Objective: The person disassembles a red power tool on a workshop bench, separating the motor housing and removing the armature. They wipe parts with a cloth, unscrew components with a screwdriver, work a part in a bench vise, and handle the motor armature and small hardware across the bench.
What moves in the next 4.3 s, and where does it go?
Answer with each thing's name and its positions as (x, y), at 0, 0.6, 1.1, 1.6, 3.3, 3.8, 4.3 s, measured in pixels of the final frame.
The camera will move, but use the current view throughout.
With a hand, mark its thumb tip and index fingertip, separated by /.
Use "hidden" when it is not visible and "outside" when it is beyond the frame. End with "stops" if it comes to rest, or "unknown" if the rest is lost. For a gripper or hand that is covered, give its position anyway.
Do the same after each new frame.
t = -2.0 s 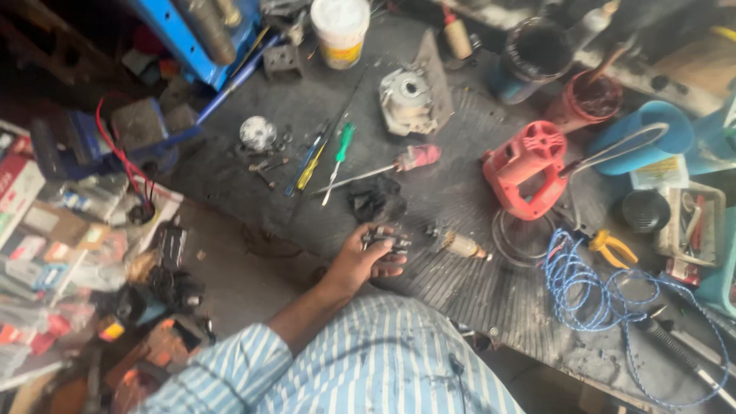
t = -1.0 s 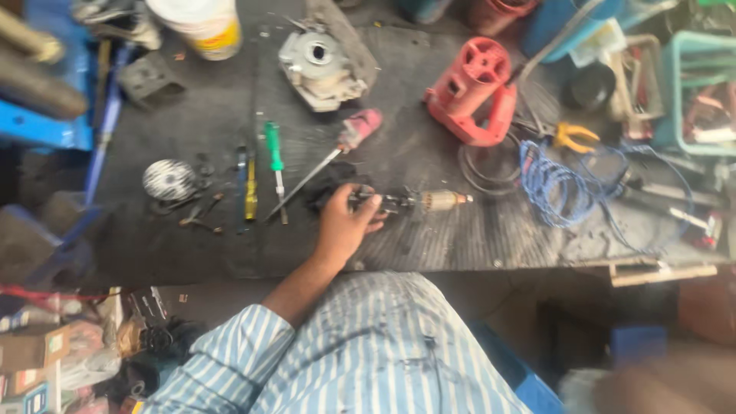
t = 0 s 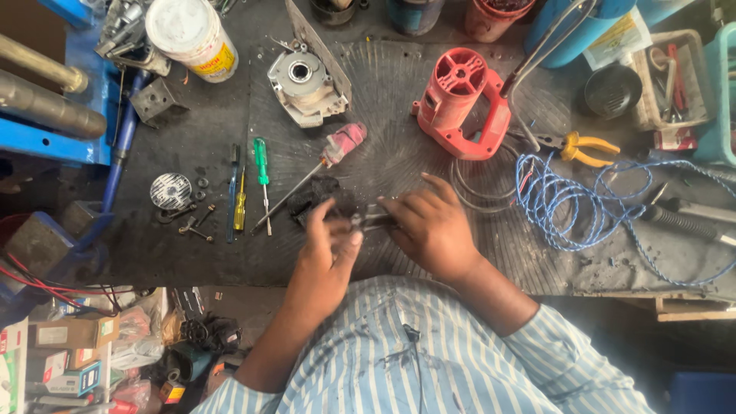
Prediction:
small steel bearing puller: (368, 220) (379, 224) (377, 230) (380, 230) (375, 225) stops
motor armature with fan: (412, 215) (403, 214) (401, 216) (400, 217) (395, 216) (393, 218) (396, 212)
left hand: (355, 235)/(341, 211) (312, 236)/(315, 265) (309, 248)/(338, 259) (294, 249)/(312, 281) unknown

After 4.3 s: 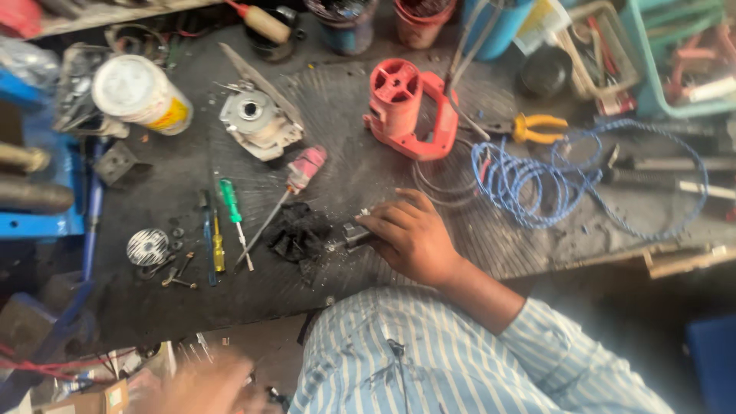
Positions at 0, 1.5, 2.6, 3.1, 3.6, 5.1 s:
small steel bearing puller: (352, 236) (345, 244) (339, 240) (343, 241) (344, 235) (364, 268)
motor armature with fan: (373, 220) (373, 223) (389, 224) (388, 226) (392, 223) hidden
left hand: outside/(226, 392) (270, 271)/(327, 248) (346, 243)/(339, 229) (333, 237)/(327, 229) (340, 228)/(334, 221) (318, 264)/(319, 226)
right hand: (375, 245)/(360, 218) (372, 247)/(353, 225) (362, 248)/(345, 226) (363, 250)/(351, 195) (364, 246)/(358, 220) (380, 275)/(363, 250)

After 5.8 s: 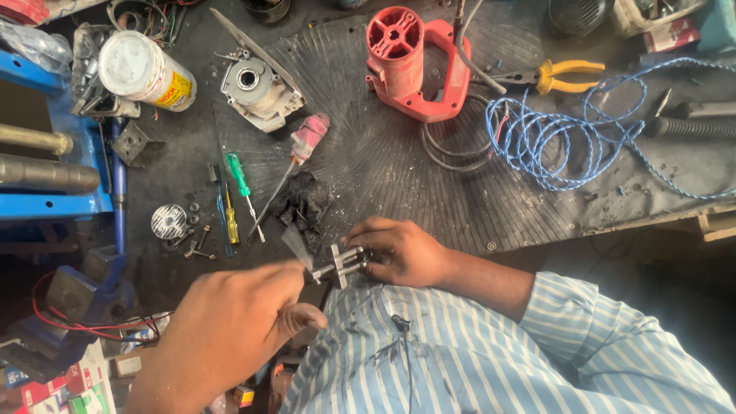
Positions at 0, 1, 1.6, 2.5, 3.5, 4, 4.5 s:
small steel bearing puller: (339, 266) (345, 260) (346, 261) (348, 260) (357, 232) (359, 243) (350, 237)
left hand: (328, 329)/(289, 308) (350, 359)/(298, 310) (350, 353)/(337, 285) (342, 277)/(329, 267) (325, 260)/(316, 238) (355, 261)/(355, 249) (378, 267)/(350, 254)
right hand: (369, 268)/(347, 245) (367, 267)/(349, 240) (369, 269)/(347, 244) (371, 269)/(350, 244) (372, 245)/(360, 225) (370, 258)/(355, 230) (366, 243)/(356, 219)

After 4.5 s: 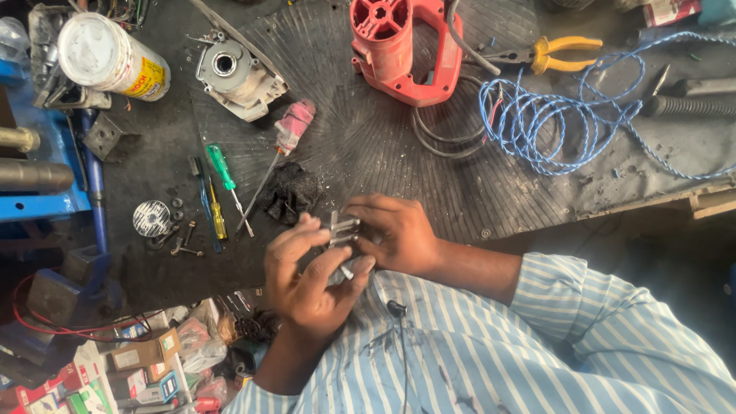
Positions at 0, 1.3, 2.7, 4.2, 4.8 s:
small steel bearing puller: (342, 232) (323, 216) (333, 272) (278, 358) (239, 402)
left hand: (371, 264)/(342, 251) (358, 187)/(352, 201) (326, 258)/(314, 269) (239, 378)/(228, 360) outside
right hand: (357, 236)/(347, 211) (384, 226)/(374, 203) (352, 295)/(365, 282) (327, 351)/(305, 328) (282, 385)/(261, 373)

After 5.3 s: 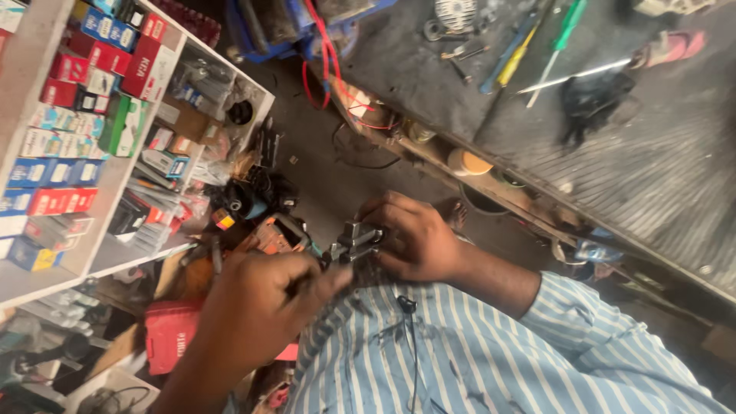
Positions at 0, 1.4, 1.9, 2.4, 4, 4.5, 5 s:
small steel bearing puller: (351, 244) (269, 50) (264, 52) (256, 47) (254, 35) (250, 24) outside
motor armature with fan: hidden (300, 100) (296, 108) (292, 106) (285, 96) (301, 79) (302, 74)
metal vise handle: hidden outside (216, 27) (212, 10) hidden hidden hidden
left hand: (346, 281)/(316, 297) outside (226, 33)/(244, 18) (226, 14)/(234, 27) (300, 63)/(316, 53) (209, 68)/(209, 41) outside
right hand: (381, 253)/(367, 221) (270, 70)/(288, 53) (265, 74)/(284, 51) (260, 73)/(279, 48) (251, 65)/(273, 42) (252, 46)/(269, 14) outside

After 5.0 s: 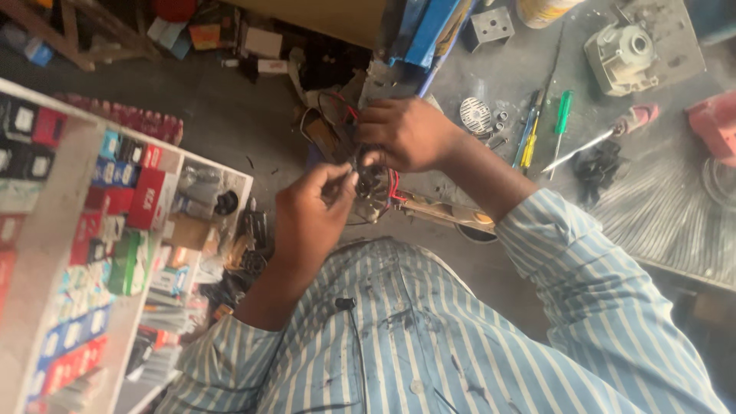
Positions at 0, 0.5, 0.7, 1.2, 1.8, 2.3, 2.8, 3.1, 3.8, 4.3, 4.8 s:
small steel bearing puller: (365, 168) (368, 176) (358, 182) (354, 177) (334, 173) (338, 187) (339, 188) (333, 193) (352, 190) stops
motor armature with fan: (370, 195) (370, 195) (370, 195) (370, 195) (370, 195) (370, 195) (370, 195) (370, 195) (353, 211) stops
left hand: (353, 178)/(345, 168) (352, 176)/(349, 165) (338, 172)/(344, 158) (361, 133)/(351, 121) (311, 167)/(307, 163) (314, 176)/(311, 167) (308, 183)/(304, 157) (305, 185)/(310, 170) (351, 178)/(322, 190) (335, 179)/(330, 150) (359, 187)/(318, 203)
right hand: (360, 168)/(359, 139) (358, 169)/(368, 151) (355, 172)/(366, 161) (298, 221)/(314, 222) (334, 189)/(351, 166) (339, 158)/(331, 154) (339, 183)/(355, 167) (321, 164)/(360, 175) (345, 232)/(361, 200) (348, 227)/(357, 197) (346, 229)/(347, 203)

